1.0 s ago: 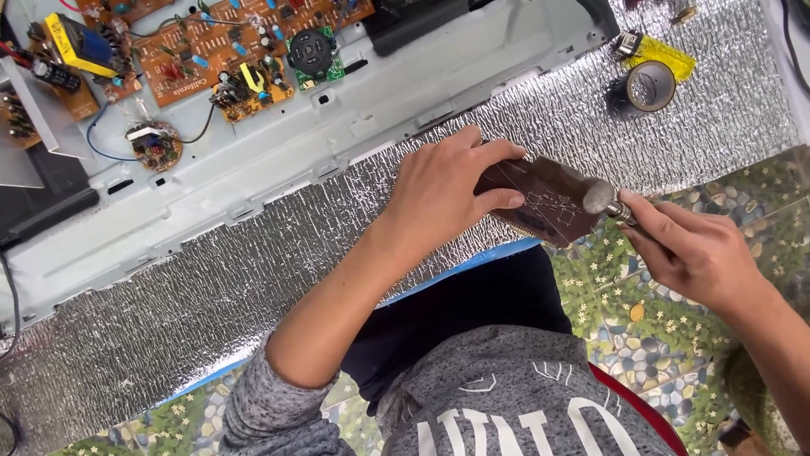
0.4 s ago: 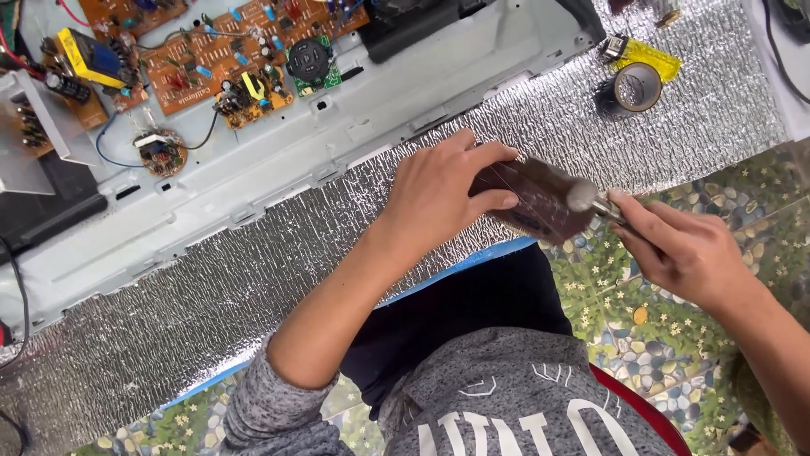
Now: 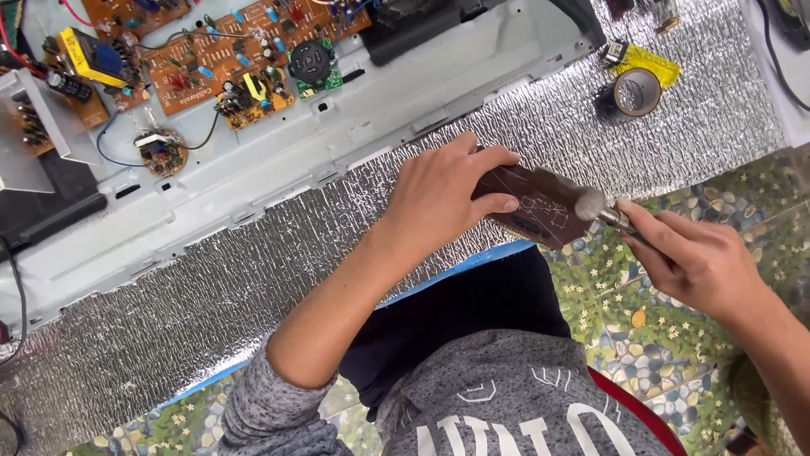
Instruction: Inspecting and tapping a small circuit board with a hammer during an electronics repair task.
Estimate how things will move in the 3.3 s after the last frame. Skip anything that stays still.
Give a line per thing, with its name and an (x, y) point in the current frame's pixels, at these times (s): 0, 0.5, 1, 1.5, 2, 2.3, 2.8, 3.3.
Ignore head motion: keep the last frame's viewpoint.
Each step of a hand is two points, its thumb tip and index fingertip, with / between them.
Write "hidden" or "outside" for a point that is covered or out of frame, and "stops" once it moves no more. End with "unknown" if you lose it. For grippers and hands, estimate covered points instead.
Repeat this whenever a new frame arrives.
claw hammer with black handle: (611, 217) (610, 207) (584, 205) (617, 220) (601, 212) (601, 215) (595, 201) (703, 133)
right hand: (630, 243)/(626, 206) (628, 233)/(630, 199) (608, 228)/(602, 192) (638, 247)/(636, 210) (622, 240)/(621, 201) (628, 243)/(621, 204) (608, 229)/(611, 191) (684, 194)/(674, 155)

